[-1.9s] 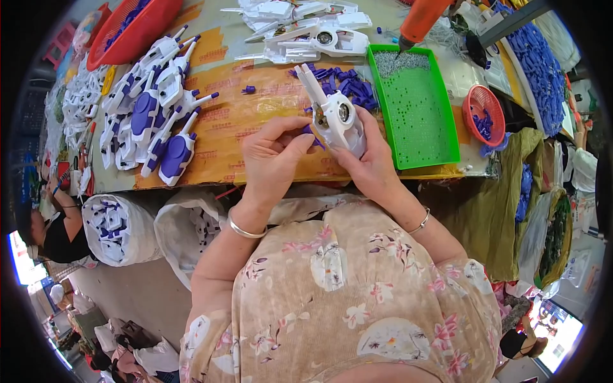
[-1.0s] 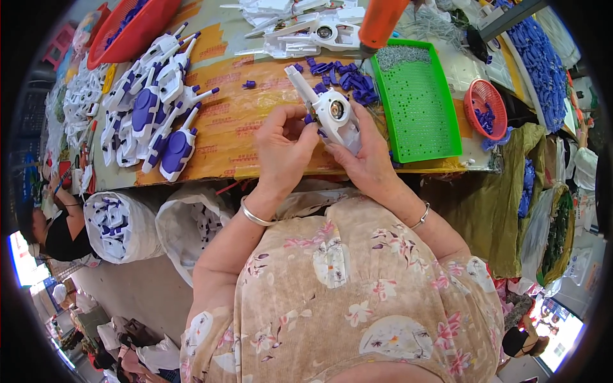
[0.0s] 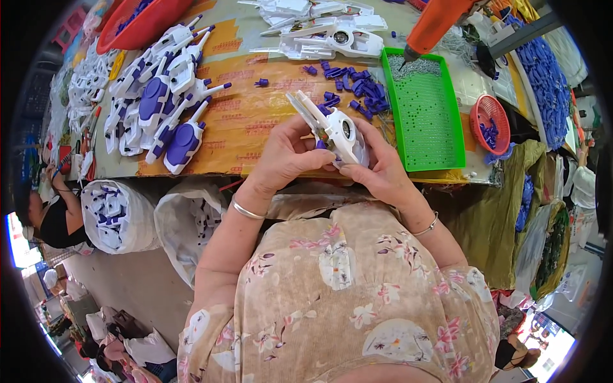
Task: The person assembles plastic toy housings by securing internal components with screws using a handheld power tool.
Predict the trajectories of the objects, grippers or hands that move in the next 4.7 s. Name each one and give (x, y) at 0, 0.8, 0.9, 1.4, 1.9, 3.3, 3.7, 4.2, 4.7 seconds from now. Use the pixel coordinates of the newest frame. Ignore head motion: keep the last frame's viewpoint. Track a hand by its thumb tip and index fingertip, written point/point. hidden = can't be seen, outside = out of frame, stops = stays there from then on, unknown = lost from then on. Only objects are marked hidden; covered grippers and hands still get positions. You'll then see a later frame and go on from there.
left hand: (330, 156)/(332, 119) (329, 146)/(318, 135) (326, 144)/(318, 135) (327, 145)/(324, 117) (327, 151)/(330, 121) (328, 155)/(330, 137) (329, 155)/(330, 138) (332, 158)/(329, 118) (332, 156)/(332, 122)

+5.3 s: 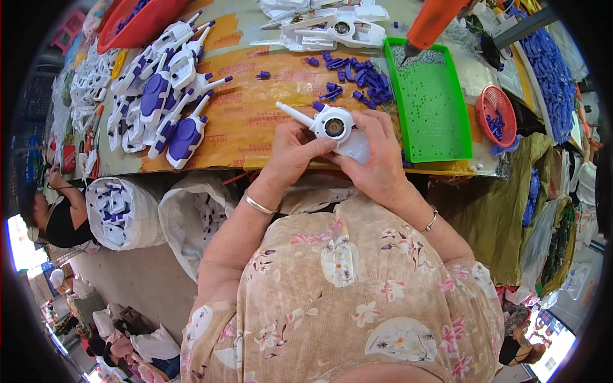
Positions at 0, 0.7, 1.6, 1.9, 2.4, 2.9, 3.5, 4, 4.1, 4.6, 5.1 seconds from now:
white toy walkie-talkie housing: (339, 131) (333, 135) (310, 117) (331, 134) (338, 136) (341, 133) (339, 140) (337, 151) (344, 150) (323, 173) (342, 181)
small purple side button: hidden hidden hidden hidden (316, 128) (323, 116) (318, 127) hidden hidden hidden hidden
left hand: (331, 142)/(333, 129) (321, 156)/(318, 128) (295, 141)/(283, 112) (317, 157)/(314, 130) (325, 155)/(317, 110) (329, 167)/(333, 144) (316, 145)/(314, 117) (321, 100)/(327, 92) (325, 100)/(332, 94) (319, 115)/(322, 116) (337, 126)/(346, 123)
right hand: (341, 155)/(356, 115) (366, 150)/(366, 128) (345, 132)/(343, 117) (338, 151)/(341, 103) (347, 133)/(349, 121) (352, 122)/(351, 119) (345, 135)/(347, 127) (330, 150)/(336, 134) (336, 149)/(343, 132) (489, 103)/(487, 102) (488, 100)/(486, 97)

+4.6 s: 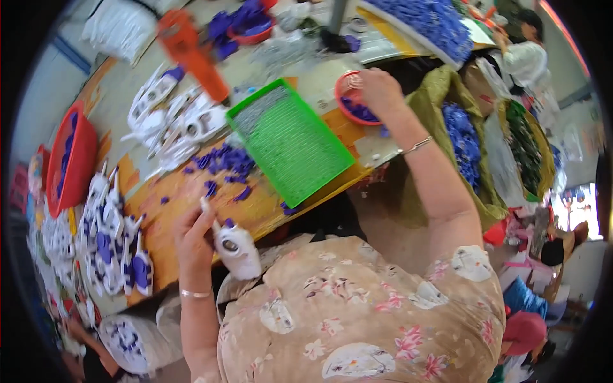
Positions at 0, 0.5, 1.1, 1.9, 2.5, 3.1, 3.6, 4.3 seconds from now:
white toy walkie-talkie housing: (236, 251) (243, 253) (244, 271) (251, 276) (246, 270) (196, 242) (211, 230) (210, 228)
small purple antenna cap: hidden hidden (223, 202) (222, 210) (221, 216) (152, 226) (169, 208) (171, 198)
purple oval cover: hidden hidden hidden hidden hidden hidden (228, 52) (246, 48)
left hand: (208, 210)/(212, 208) (215, 216)/(224, 207) (228, 227)/(237, 224) (247, 228)/(247, 235) (235, 238)/(242, 226) (170, 232)/(182, 222) (186, 220)/(198, 210) (193, 219)/(204, 209)
right hand: (364, 86)/(363, 87) (351, 89)/(349, 87) (233, 199)/(223, 199) (240, 218)/(235, 219) (219, 212)/(218, 211) (249, 111)/(253, 111) (234, 54)/(233, 47) (248, 42)/(248, 39)

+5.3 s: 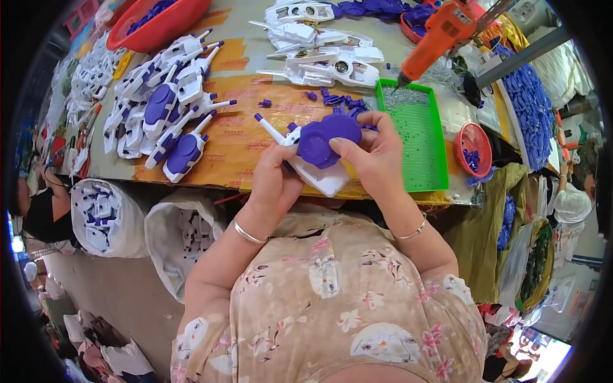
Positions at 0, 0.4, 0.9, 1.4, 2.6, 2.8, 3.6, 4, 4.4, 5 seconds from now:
white toy walkie-talkie housing: (311, 168) (313, 172) (312, 167) (319, 163) (310, 174) (310, 166) (331, 161) (326, 166) (324, 160) (158, 68)
small purple antenna cap: (258, 117) (273, 112) (281, 103) (282, 109) (240, 156) (254, 137) (372, 108) (362, 117) (352, 104) (193, 12)
purple oval cover: (328, 140) (334, 160) (342, 157) (326, 160) (313, 184) (313, 173) (329, 168) (324, 172) (322, 166) hidden
left hand: (295, 146)/(307, 129) (312, 154)/(319, 142) (294, 140)/(309, 132) (299, 145)/(307, 124) (311, 197)/(307, 157) (323, 189)/(319, 146) (321, 189)/(319, 172) (317, 193)/(319, 167) (316, 188)/(319, 159) (158, 85)/(154, 72)
right hand: (337, 138)/(350, 124) (340, 182)/(331, 137) (338, 174)/(352, 133) (319, 178)/(339, 141) (323, 195)/(334, 162) (327, 183)/(331, 160) (349, 162)/(340, 141) (339, 172)/(336, 145) (334, 169)/(334, 149) (337, 182)/(340, 175)

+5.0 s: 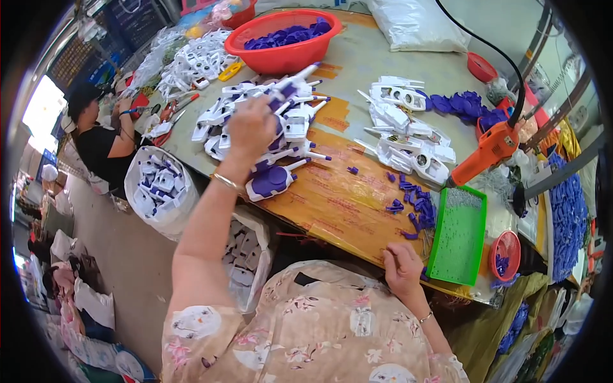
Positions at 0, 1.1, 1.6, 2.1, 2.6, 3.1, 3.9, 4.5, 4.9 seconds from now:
white toy walkie-talkie housing: (273, 99) (252, 104) stops
white toy back shell: hidden (414, 127) (385, 175) (369, 196) (369, 196) (370, 196) (376, 198) (385, 200) (383, 196)
white toy front shell with speaker: hidden hidden hidden (335, 232) (330, 229) (337, 234) (373, 252) stops
small green circuit board with wires: hidden hidden hidden (343, 223) (337, 222) (372, 210) (391, 206) (396, 200) (401, 210)
left hand: (269, 113)/(269, 100) (398, 130)/(412, 125) (368, 184)/(393, 180) (327, 244)/(335, 226) (319, 225)/(322, 207) (322, 229)/(332, 216) (364, 193)/(354, 181) (383, 194)/(381, 191) (383, 181)/(386, 181)
right hand: (386, 253)/(390, 248) (374, 256)/(377, 253) (378, 253)/(382, 251) (383, 214)/(387, 206) (340, 232)/(337, 213) (375, 215)/(378, 197) (397, 209)/(394, 201) (403, 200)/(402, 194) (412, 204)/(413, 199)

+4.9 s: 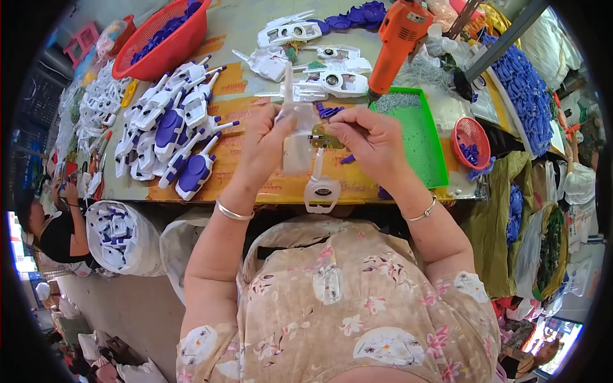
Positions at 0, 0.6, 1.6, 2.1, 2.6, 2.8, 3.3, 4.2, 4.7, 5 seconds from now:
white toy back shell: (296, 134) (310, 169) (320, 170) (325, 170) (329, 175) (328, 176) (328, 178) (331, 180) (332, 186) (329, 186)
white toy front shell with speaker: (322, 191) (330, 206) (357, 183) (363, 192) (364, 197) (362, 198) (360, 202) (360, 192) (339, 222) (346, 206)
small green circuit board with wires: (326, 140) (318, 166) (330, 142) (334, 160) (330, 155) (333, 156) (333, 159) (338, 160) (334, 167) (328, 165)
left hand: (295, 118)/(301, 117) (304, 165)/(317, 152) (305, 156)/(323, 140) (311, 158)/(330, 142) (313, 159)/(335, 148) (313, 162)/(336, 148) (316, 167)/(336, 152) (321, 169)/(335, 154) (324, 173)/(339, 157) (321, 175)/(335, 158)
right hand: (334, 128)/(333, 123) (328, 160)/(321, 151) (345, 132)/(340, 123) (348, 150)/(347, 145) (344, 150)/(350, 146) (346, 152)/(350, 148) (346, 156)/(354, 153) (349, 153)/(354, 150) (346, 164)/(354, 161) (342, 167)/(348, 163)

